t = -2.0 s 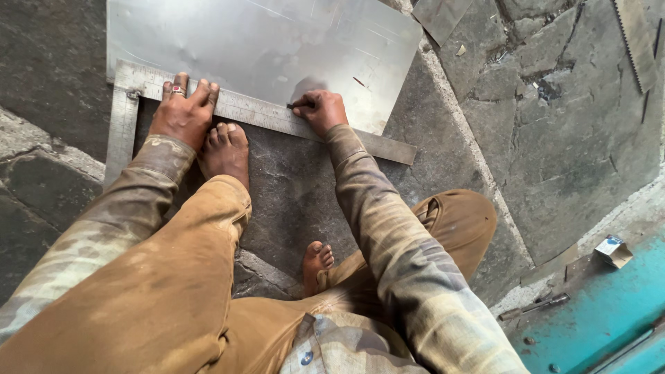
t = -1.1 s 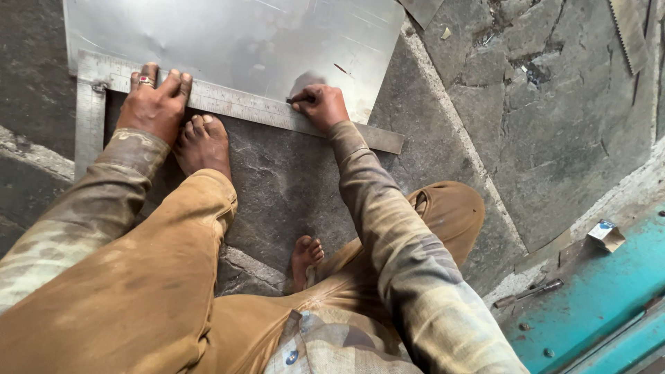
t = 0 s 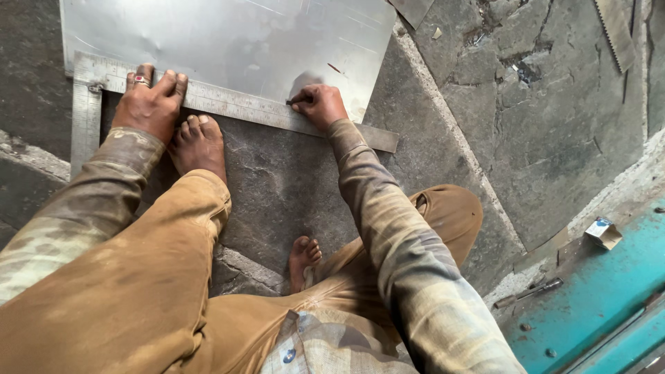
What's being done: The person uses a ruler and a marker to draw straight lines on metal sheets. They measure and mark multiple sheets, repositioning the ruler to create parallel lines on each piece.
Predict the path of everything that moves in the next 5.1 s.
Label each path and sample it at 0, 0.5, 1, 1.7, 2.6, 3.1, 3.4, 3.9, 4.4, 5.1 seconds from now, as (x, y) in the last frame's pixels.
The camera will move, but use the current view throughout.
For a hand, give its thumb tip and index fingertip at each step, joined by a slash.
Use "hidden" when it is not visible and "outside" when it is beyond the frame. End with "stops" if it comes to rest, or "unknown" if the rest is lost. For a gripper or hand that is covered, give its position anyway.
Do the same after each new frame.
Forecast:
L-shaped steel ruler: (220, 101) (226, 103) (212, 97) (210, 98) (209, 95) (215, 95) (215, 95) (204, 98) (204, 99) (268, 107)
small dark marker: (294, 101) hidden hidden hidden hidden hidden hidden hidden hidden (89, 40)
left hand: (167, 96)/(181, 75) (157, 94)/(172, 76) (84, 76)/(69, 33) (111, 78)/(92, 40) (251, 131)/(251, 123) (84, 82)/(70, 43) (87, 84)/(76, 47) (246, 124)/(243, 116) (240, 132)/(237, 122) (106, 82)/outside
right hand: (292, 103)/(291, 97) (342, 132)/(338, 111) (328, 138)/(331, 110) (327, 141)/(329, 114) (329, 135)/(331, 109) (328, 136)/(333, 111) (329, 137)/(333, 111) (329, 141)/(332, 114) (324, 139)/(331, 115) (103, 42)/(81, 35)

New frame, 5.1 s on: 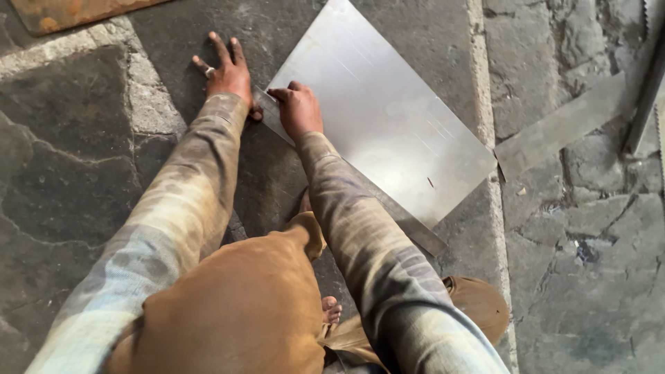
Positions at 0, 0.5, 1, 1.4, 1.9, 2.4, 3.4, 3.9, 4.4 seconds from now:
L-shaped steel ruler: (359, 182) (322, 163) (317, 155) (306, 166) (303, 166) stops
left hand: (257, 115)/(231, 40) (258, 120)/(222, 34) (309, 170)/(312, 141) (261, 172)/(269, 168) (270, 168)/(273, 170) (303, 165)/(303, 154) (295, 187)/(306, 179) (304, 193)/(316, 180) (304, 194)/(314, 180)
right hand: (280, 98)/(270, 89) (382, 186)/(377, 183) (386, 226)/(403, 207) (376, 231)/(389, 211) stops

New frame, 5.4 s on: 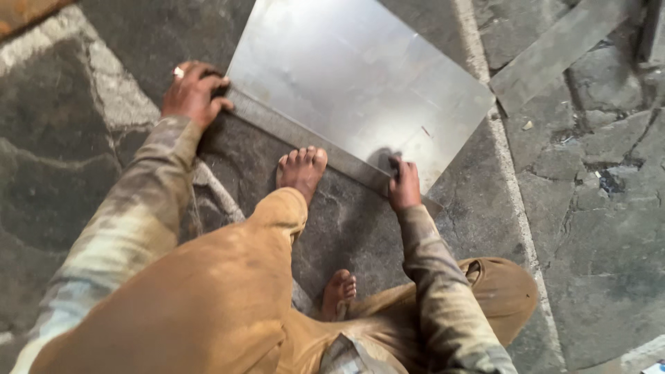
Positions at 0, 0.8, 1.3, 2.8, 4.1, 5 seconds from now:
L-shaped steel ruler: (306, 139) (350, 169) (299, 139) (426, 70) (373, 87) (357, 122)
shiny metal sheet: (353, 88) (353, 88) (353, 88) (359, 83) (349, 115) (349, 115)
left hand: (228, 109)/(225, 86) (223, 97)/(176, 31) (223, 98)/(165, 36) (281, 29)/(247, 7) (229, 148)/(222, 141) (301, 78)/(325, 45)
right hand: (391, 176)/(387, 156) (225, 85)/(224, 83) (404, 183)/(398, 183) (475, 184)/(486, 160) (413, 152)/(426, 133) (376, 174)/(403, 154)

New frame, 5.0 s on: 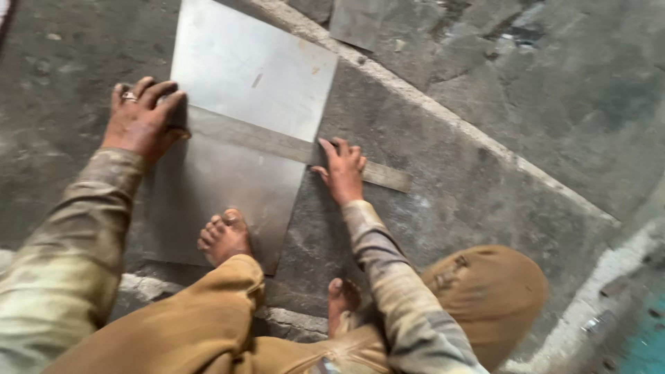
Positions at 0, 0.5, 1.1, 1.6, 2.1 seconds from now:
left hand: (184, 140)/(179, 99) (186, 134)/(178, 103) (177, 137)/(168, 112) (175, 134)/(169, 107) (182, 134)/(176, 103)
right hand: (313, 171)/(321, 138) (321, 172)/(328, 145) (324, 174)/(332, 148) (324, 175)/(329, 151) (331, 174)/(335, 149)

